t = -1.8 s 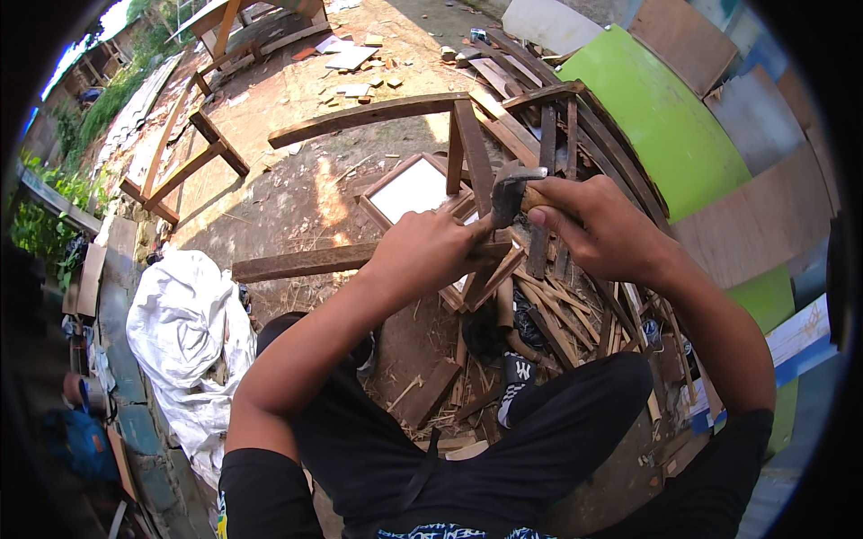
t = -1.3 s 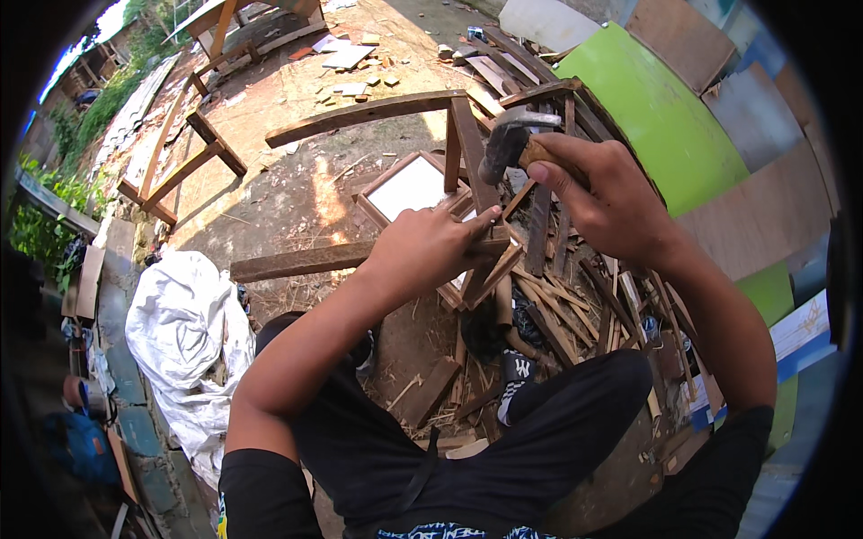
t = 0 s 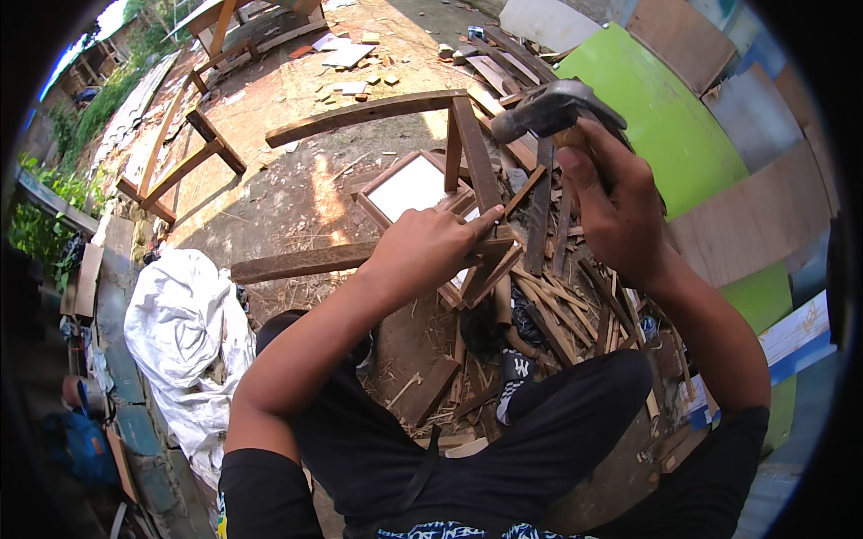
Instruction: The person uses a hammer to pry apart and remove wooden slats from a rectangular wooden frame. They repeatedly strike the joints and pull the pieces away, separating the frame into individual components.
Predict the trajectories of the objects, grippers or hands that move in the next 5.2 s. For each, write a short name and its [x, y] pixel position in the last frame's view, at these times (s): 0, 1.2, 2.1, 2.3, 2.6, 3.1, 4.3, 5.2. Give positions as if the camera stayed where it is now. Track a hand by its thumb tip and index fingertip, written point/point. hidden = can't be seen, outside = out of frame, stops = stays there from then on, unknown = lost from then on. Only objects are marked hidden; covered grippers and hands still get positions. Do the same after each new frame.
claw hammer with wooden handle: [569, 124] [530, 175] [512, 156] [507, 169] [508, 162] [510, 201] [594, 157] [516, 251]
left hand: [475, 254]/[494, 214] [476, 254]/[491, 209] [465, 254]/[482, 223] [466, 255]/[477, 227] [467, 264]/[476, 234] [467, 262]/[490, 223] [480, 263]/[493, 216] [466, 252]/[500, 209]
right hand: [548, 166]/[546, 157] [537, 183]/[522, 187] [517, 181]/[529, 209] [520, 166]/[522, 196] [518, 180]/[523, 207] [527, 172]/[532, 201] [604, 165]/[586, 174] [477, 267]/[484, 255]

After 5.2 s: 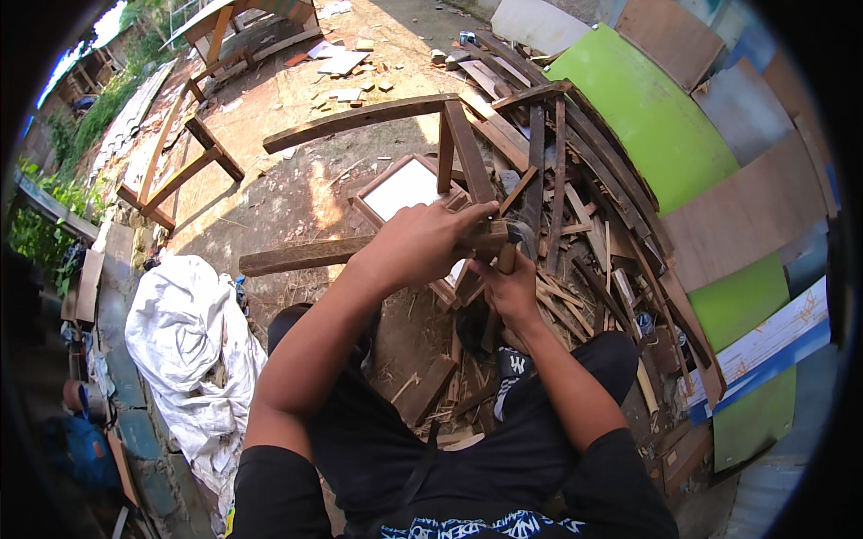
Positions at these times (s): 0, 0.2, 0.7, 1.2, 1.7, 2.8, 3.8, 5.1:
claw hammer with wooden handle: [508, 248] [504, 248] [502, 246] [500, 244] [500, 246] [502, 252] [547, 217] [507, 239]
dark wooden slat frame: [471, 156] [473, 156] [469, 156] [468, 157] [465, 158] [459, 160] [467, 163] [463, 174]
left hand: [459, 249]/[491, 207] [455, 248]/[486, 209] [454, 252]/[490, 212] [447, 251]/[485, 210] [446, 251]/[484, 210] [465, 255]/[458, 232] [477, 259]/[446, 238] [470, 264]/[442, 248]
right hand: [471, 264]/[478, 252] [468, 265]/[473, 252] [468, 263]/[471, 251] [467, 264]/[468, 251] [466, 268]/[468, 255] [471, 267]/[475, 256] [554, 228]/[539, 215] [486, 254]/[482, 235]

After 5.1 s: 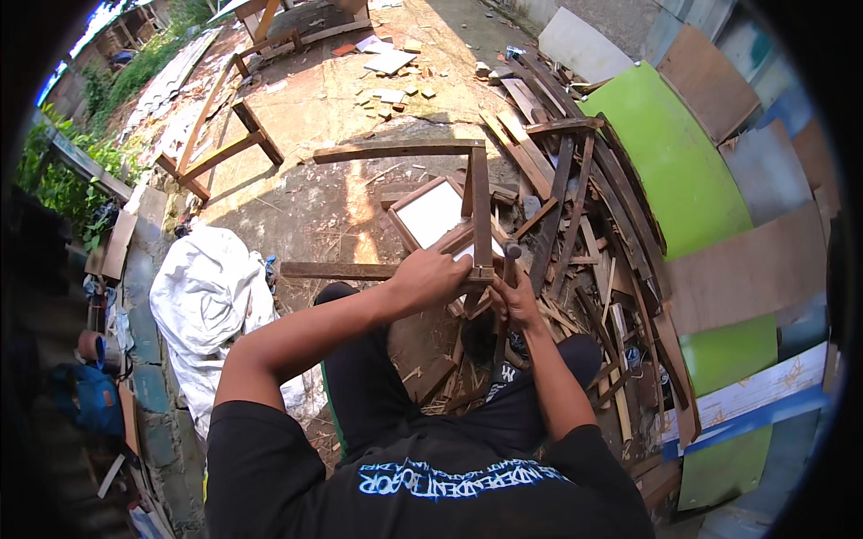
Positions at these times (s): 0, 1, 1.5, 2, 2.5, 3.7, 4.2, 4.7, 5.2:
claw hammer with wooden handle: [510, 267] [524, 280] [494, 277] [501, 295] [509, 283] [555, 256] [528, 254] [587, 257] [534, 261]
dark wooden slat frame: [481, 209] [423, 198] [444, 216] [443, 235] [438, 217] [370, 173] [343, 182] stops
left hand: [475, 284]/[455, 268] [433, 272]/[435, 258] [454, 294]/[455, 277] [431, 238]/[433, 238] [446, 192]/[437, 195] [343, 131]/[348, 163] [315, 147]/[317, 177] [324, 146]/[334, 174] [338, 140]/[330, 157]
right hand: [490, 278]/[490, 259] [516, 265]/[512, 270] [468, 281]/[474, 284] [484, 291]/[487, 296] [494, 282]/[487, 288] [546, 267]/[533, 248] [537, 266]/[518, 279] [587, 268]/[566, 266] [522, 265]/[509, 267]

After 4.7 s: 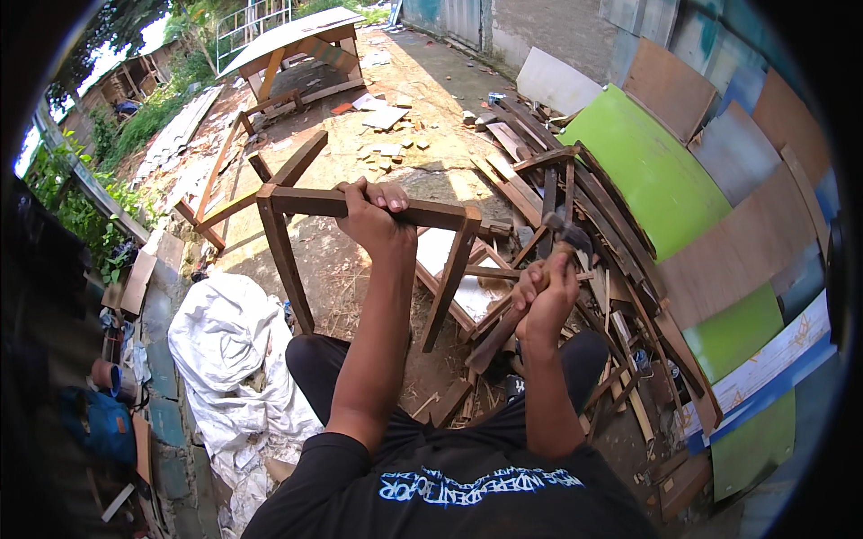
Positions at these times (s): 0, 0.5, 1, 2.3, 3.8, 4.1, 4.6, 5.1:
claw hammer with wooden handle: [562, 245] [522, 258] [521, 329] [503, 337] [484, 326] stops
dark wooden slat frame: [374, 206] [370, 206] [424, 233] [455, 289] stops
left hand: [354, 180]/[363, 199] [365, 176]/[359, 188] [432, 223]/[421, 221] [466, 283]/[461, 284] stops
right hand: [564, 253]/[548, 256] [513, 262]/[503, 268] [521, 332]/[512, 339] [504, 348]/[498, 341] [487, 337]/[491, 321] stops

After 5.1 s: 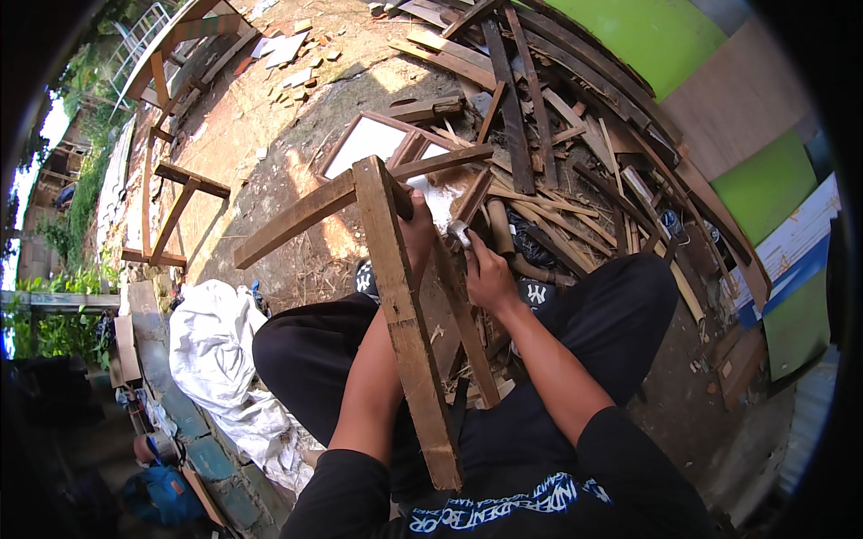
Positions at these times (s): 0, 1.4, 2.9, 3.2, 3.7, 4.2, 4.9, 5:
claw hammer with wooden handle: [462, 236] [454, 236] [497, 224] [488, 227] [467, 241] [477, 239] [478, 221] [484, 223]
dark wooden slat frame: [399, 202] [397, 201] [363, 176] [381, 175] [378, 203] [385, 211] [368, 218] [383, 227]
left hand: [413, 192]/[411, 196] [411, 189]/[410, 194] [362, 245]/[378, 241] [286, 254]/[315, 252] [315, 272]/[321, 268] [340, 271]/[328, 265] [388, 285]/[382, 293] [408, 288]/[400, 295]
right hand: [470, 254]/[471, 232] [464, 250]/[466, 224] [473, 243]/[477, 233] [463, 239]/[475, 231] [450, 252]/[465, 244] [457, 246]/[461, 250] [471, 251]/[468, 209] [484, 258]/[477, 210]

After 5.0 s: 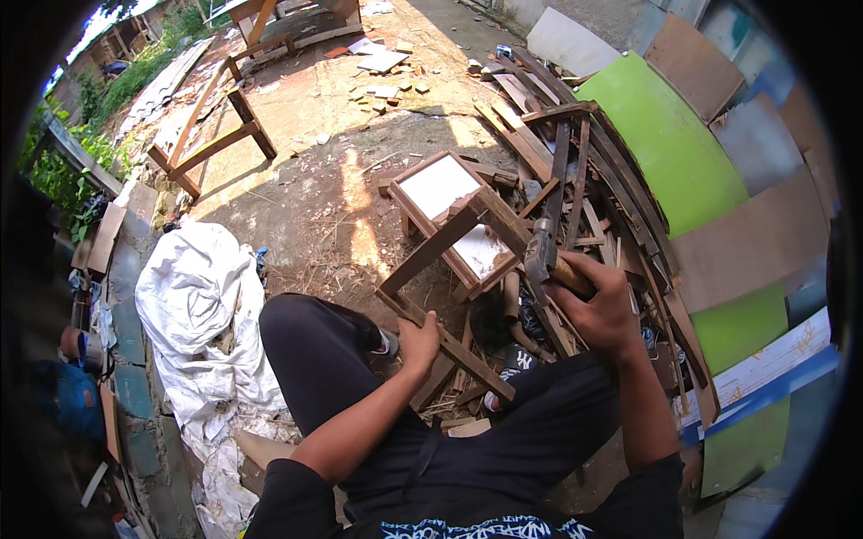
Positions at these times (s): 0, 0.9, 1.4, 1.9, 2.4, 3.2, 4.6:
claw hammer with wooden handle: [557, 267] [586, 277] [601, 253] [580, 235] [553, 212] [593, 184] [591, 212]
dark wooden slat frame: [431, 249] [489, 264] [497, 241] [514, 232] [510, 216] [520, 199] [519, 179]
left hand: [431, 309]/[417, 313] [490, 311]/[471, 287] [482, 277]/[474, 260] [518, 248]/[514, 227] [515, 238]/[514, 225] [523, 221]/[520, 204] [517, 203]/[507, 190]
right hand: [547, 290]/[555, 257] [603, 287]/[593, 265] [614, 264]/[608, 239] [601, 249]/[587, 226] [561, 238]/[559, 209] [588, 204]/[584, 198] [576, 223]/[579, 213]

